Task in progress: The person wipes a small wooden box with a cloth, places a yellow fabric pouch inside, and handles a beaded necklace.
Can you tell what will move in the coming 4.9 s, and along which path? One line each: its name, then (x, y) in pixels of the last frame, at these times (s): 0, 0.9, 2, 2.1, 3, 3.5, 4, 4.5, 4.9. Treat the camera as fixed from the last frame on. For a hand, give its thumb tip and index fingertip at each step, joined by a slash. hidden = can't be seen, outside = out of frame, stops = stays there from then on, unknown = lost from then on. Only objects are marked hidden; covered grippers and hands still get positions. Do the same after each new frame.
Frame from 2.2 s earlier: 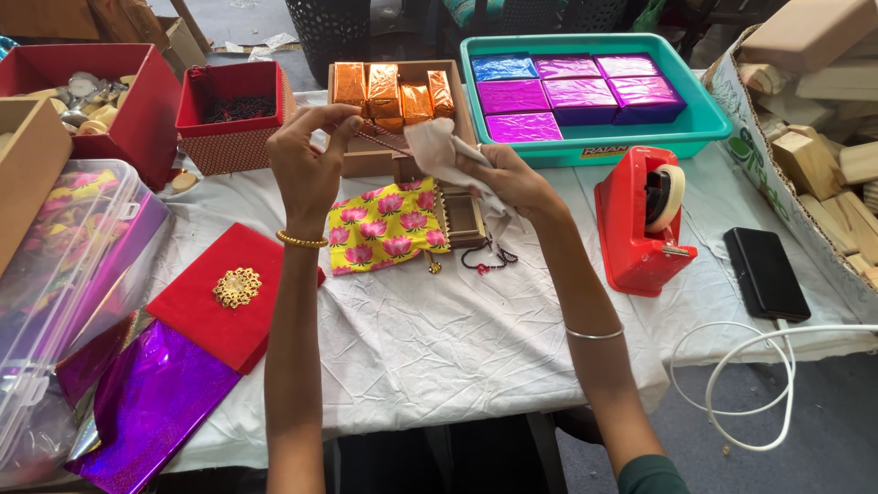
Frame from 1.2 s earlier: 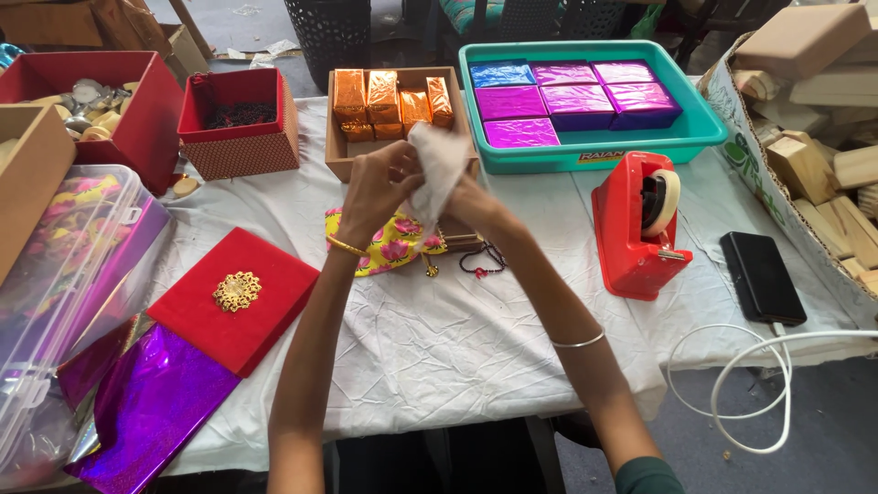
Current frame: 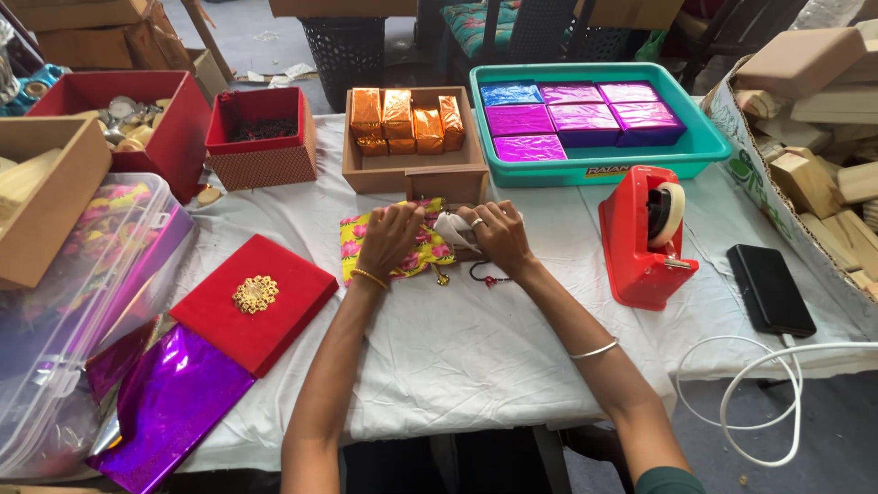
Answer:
white wiping cloth: (456, 228) (476, 214) (447, 233) (443, 233) (450, 231) (461, 222) (538, 182) (552, 219) (552, 219)
dark beaded necklace: (434, 214) (430, 207) hidden hidden (415, 214) (403, 207) (356, 225) (431, 224) (442, 236)
left hand: (417, 221)/(418, 208) (404, 212)/(404, 204) (435, 236)/(433, 224) (434, 237)/(431, 223) (405, 207)/(404, 208) (370, 196)/(374, 202) (331, 195)/(337, 199) (424, 206)/(426, 202) (442, 220)/(443, 211)
right hand: (466, 223)/(461, 208) (486, 219)/(491, 208) (452, 247)/(439, 211) (446, 249)/(438, 212) (457, 238)/(449, 227) (465, 229)/(460, 216) (529, 200)/(543, 178) (441, 245)/(446, 229) (447, 237)/(443, 218)

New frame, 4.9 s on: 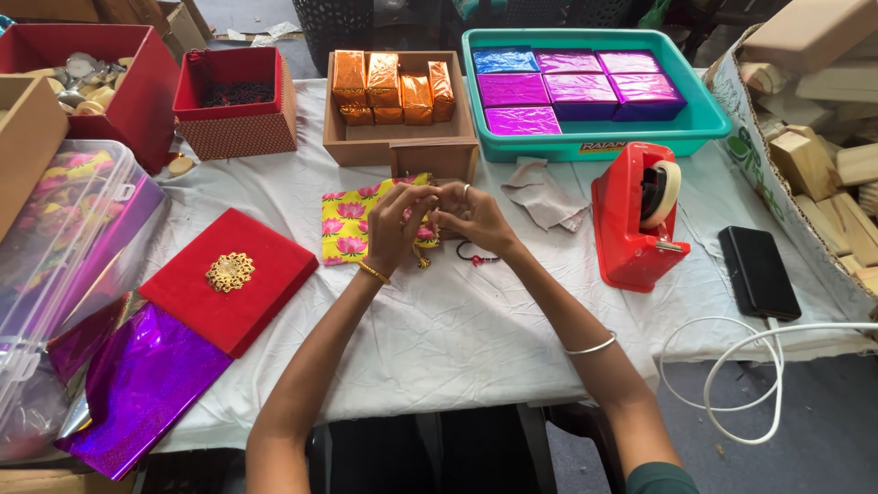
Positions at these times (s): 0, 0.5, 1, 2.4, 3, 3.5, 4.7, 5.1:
yellow floral fabric pouch: (368, 220) (368, 220) (368, 220) (365, 215) (372, 215) (344, 210) (342, 200) (335, 199)
dark beaded necklace: (431, 214) (426, 214) (453, 196) (444, 143) (399, 178) hidden hidden hidden
left hand: (431, 197)/(433, 188) (407, 183)/(407, 180) (411, 186)/(406, 184) (375, 176)/(384, 183) (367, 173)/(379, 179) (337, 163)/(354, 167) (411, 202)/(409, 191) (440, 212)/(426, 179)
right hand: (436, 215)/(433, 196) (448, 202)/(448, 193) (491, 167)/(484, 167) (457, 103)/(464, 88) (414, 152)/(410, 136) (389, 175)/(391, 163) (493, 254)/(506, 235) (476, 210)/(481, 200)

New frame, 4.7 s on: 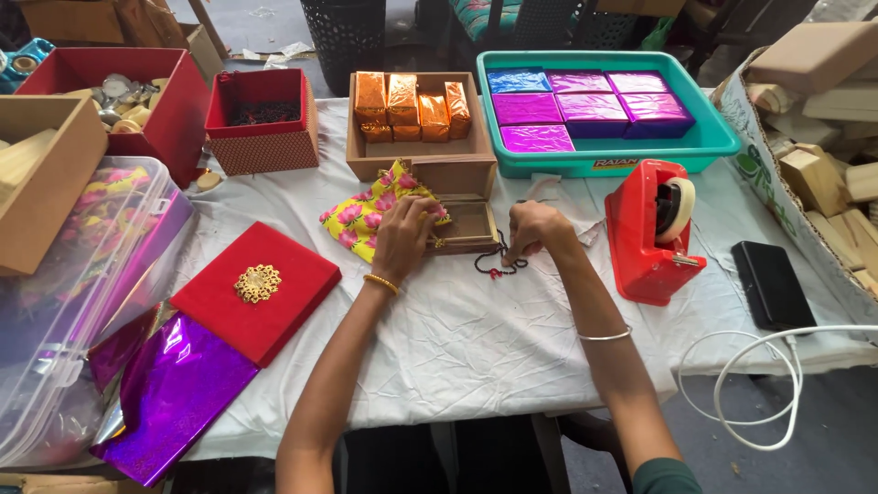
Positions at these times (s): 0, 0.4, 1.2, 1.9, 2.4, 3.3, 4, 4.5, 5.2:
white wiping cloth: (565, 206) (565, 206) (545, 206) (432, 218) (436, 216) (466, 195) (507, 169) (477, 175) (511, 169)
dark beaded necklace with red bead: (499, 259) (493, 253) (477, 232) hidden hidden (467, 236) (445, 170) (450, 197) (453, 185)
left hand: (435, 214)/(433, 204) (463, 223)/(450, 192) (441, 211)/(444, 203) (431, 225)/(429, 221) (418, 224)/(428, 211) (450, 210)/(439, 181) (392, 181)/(401, 183) (434, 202)/(435, 193) (407, 193)/(402, 185)
right hand: (510, 264)/(522, 246) (496, 222)/(501, 212) (535, 214)/(525, 187) (424, 233)/(417, 192) (428, 221)/(426, 188) (464, 190)/(469, 178) (522, 155)/(513, 151) (503, 163)/(469, 154) (513, 165)/(512, 165)

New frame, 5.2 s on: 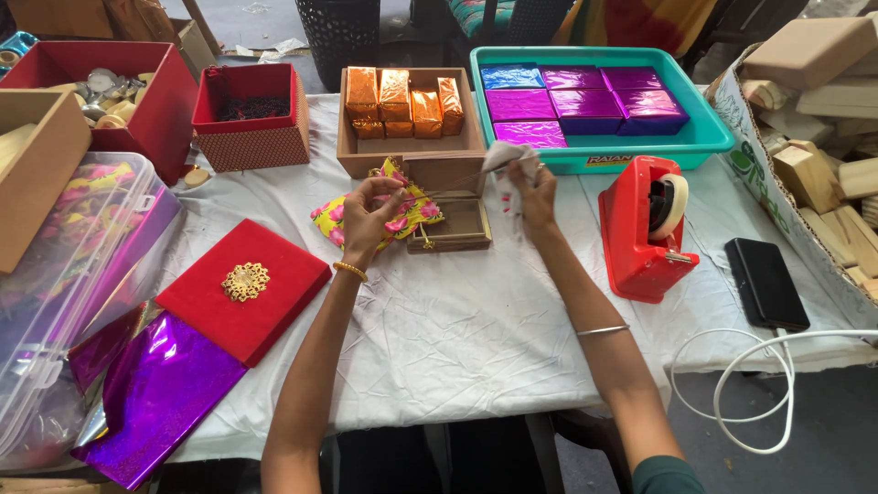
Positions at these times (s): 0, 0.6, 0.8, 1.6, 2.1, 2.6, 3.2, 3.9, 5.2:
white wiping cloth: (509, 169) (563, 164) (562, 164) (549, 171) (482, 174) (439, 216) (441, 207) (463, 192) (492, 177)
dark beaded necklace with red bead: (450, 184) (469, 185) (465, 177) (464, 202) (464, 201) (498, 211) (509, 210) (434, 188) (394, 176)
left hand: (403, 192)/(399, 184) (396, 194)/(397, 188) (376, 183)/(371, 182) (367, 178)/(376, 188) (383, 183)/(395, 188) (424, 198)/(413, 186) (395, 182)/(387, 179) (364, 175)/(355, 176) (298, 173)/(292, 176)
right hand: (511, 163)/(509, 163) (564, 157)/(559, 152) (558, 158)/(559, 152) (553, 158)/(557, 158) (492, 197)/(498, 150) (432, 217)/(436, 209) (435, 212)/(441, 204) (456, 198)/(467, 192) (493, 179)/(495, 173)

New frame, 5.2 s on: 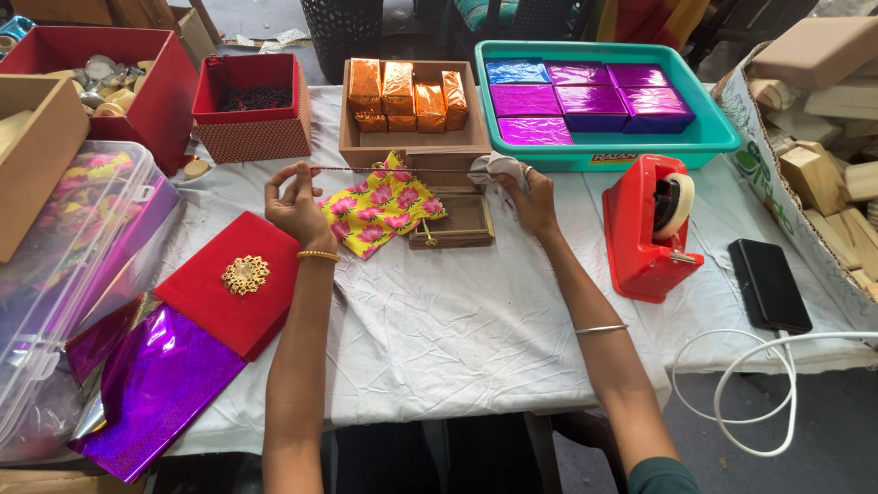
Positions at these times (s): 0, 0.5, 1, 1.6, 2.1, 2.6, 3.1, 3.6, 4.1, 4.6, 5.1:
white wiping cloth: (497, 172) (520, 170) (582, 153) (517, 172) (533, 182) stops
dark beaded necklace with red bead: (398, 169) (398, 170) (388, 205) (407, 209) (439, 198) (430, 209) (438, 211) (443, 211) (439, 211) (455, 180) (445, 191)
left hand: (302, 164)/(295, 168) (286, 163)/(278, 169) (286, 166)/(281, 170) (352, 169)/(353, 151) (424, 196)/(412, 180) (416, 192)/(418, 184) (432, 204)/(427, 179) (437, 216)/(429, 181) (432, 207)/(430, 186) (428, 202)/(425, 194) (411, 187)/(409, 184)
right hand: (497, 174)/(499, 168) (521, 166)/(515, 175) (573, 157)/(592, 149) (485, 188)/(487, 183) (467, 218)/(469, 216) (441, 207)/(434, 197) (441, 211)/(436, 177) (445, 224)/(435, 197) (442, 215)/(444, 204) (486, 165)/(492, 159) (481, 199)/(482, 191)

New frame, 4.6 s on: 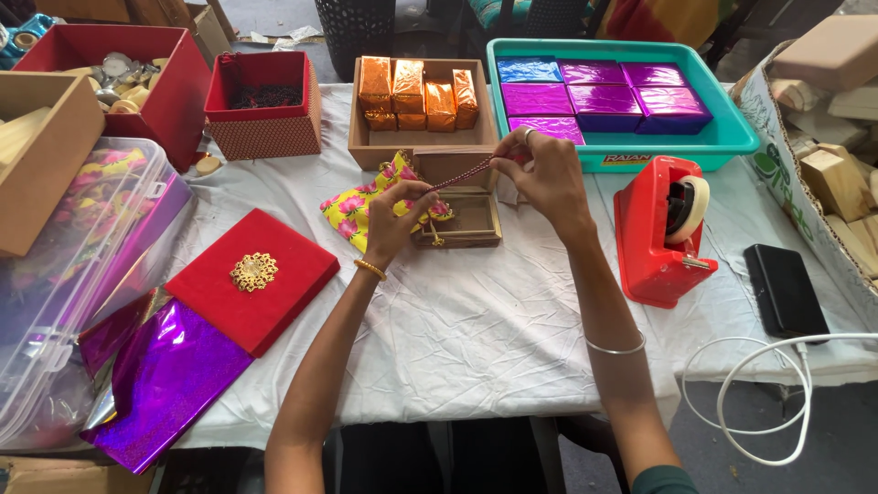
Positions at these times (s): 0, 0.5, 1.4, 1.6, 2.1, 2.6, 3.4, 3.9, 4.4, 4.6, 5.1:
yellow floral fabric pouch: (373, 204) (373, 204) (373, 204) (374, 205) (374, 205) (405, 203) (429, 224) (429, 222) (431, 234) (435, 232) (442, 241)
dark beaded necklace with red bead: (461, 176) (451, 187) (472, 176) (470, 178) (469, 178) (494, 198) (455, 241) (450, 251) (466, 245) (491, 214) (491, 192)
left hand: (434, 197)/(431, 190) (417, 182)/(415, 180) (412, 207)/(425, 187) (420, 201)/(416, 193) (435, 211)/(423, 195) (404, 179)/(385, 148) (415, 187)/(426, 177) (417, 193)/(421, 175) (421, 193)/(415, 178) (427, 194)/(422, 184) (441, 207)/(439, 198)
right hand: (493, 161)/(499, 154) (488, 195)/(488, 187) (492, 150)/(499, 139) (487, 152)/(495, 141) (485, 155)/(493, 142) (492, 147)/(499, 135) (456, 205)/(458, 192) (456, 221)/(445, 197) (480, 210)/(474, 199) (508, 168)/(508, 154) (511, 151)/(517, 134)

